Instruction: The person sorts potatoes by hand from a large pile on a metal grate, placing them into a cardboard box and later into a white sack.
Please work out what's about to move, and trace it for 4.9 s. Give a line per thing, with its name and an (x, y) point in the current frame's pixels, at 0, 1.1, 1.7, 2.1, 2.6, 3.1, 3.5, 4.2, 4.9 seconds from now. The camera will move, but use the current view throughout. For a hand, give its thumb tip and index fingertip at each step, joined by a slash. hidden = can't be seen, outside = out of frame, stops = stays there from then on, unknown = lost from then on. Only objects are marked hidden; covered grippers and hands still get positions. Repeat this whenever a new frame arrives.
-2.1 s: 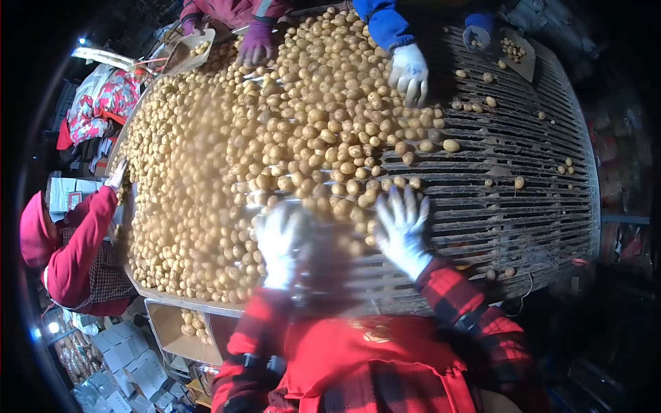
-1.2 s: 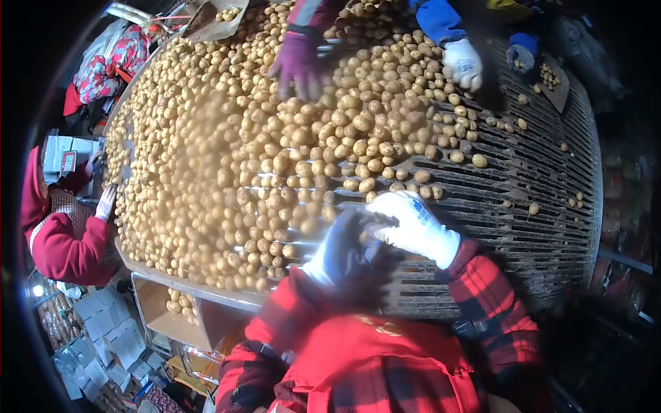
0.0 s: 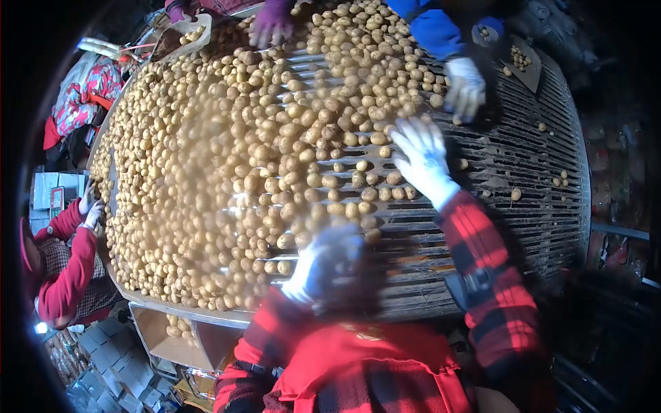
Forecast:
left hand: (340, 254)/(347, 230) (333, 213)/(356, 214) (338, 225)/(356, 224) (336, 224)/(352, 216) (347, 235)/(357, 213) (349, 225)/(361, 212) (321, 218)/(347, 215) (298, 225)/(319, 220) (302, 224)/(315, 209)
right hand: (401, 158)/(396, 132) (378, 146)/(374, 130) (404, 182)/(402, 161) (323, 204)/(307, 184) (375, 133)/(374, 123) (372, 180)/(366, 158) (358, 172)/(357, 171) (325, 182)/(330, 179) (322, 181)/(317, 167)

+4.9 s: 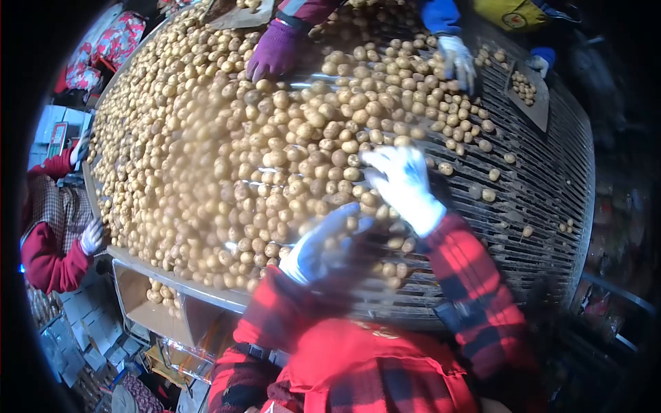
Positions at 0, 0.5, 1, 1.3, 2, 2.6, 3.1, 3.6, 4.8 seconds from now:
handful of small potatoes: (335, 246) (345, 222) (350, 225) (367, 217) (361, 230) (226, 312) (135, 330) hidden hidden
left hand: (340, 218)/(352, 205) (345, 222)/(355, 201) (337, 200)/(356, 197) (358, 189)/(378, 191) (363, 213)/(378, 198) (211, 309)/(216, 290) (133, 340)/(131, 325) (199, 345)/(196, 337) outside
right hand: (366, 177)/(364, 161) (375, 208)/(368, 183) (435, 113)/(438, 100) (440, 98)/(439, 97) (430, 96)/(427, 87) (213, 316)/(193, 305) (220, 317)/(194, 308) (237, 307)/(208, 298) (272, 405)/(263, 412)

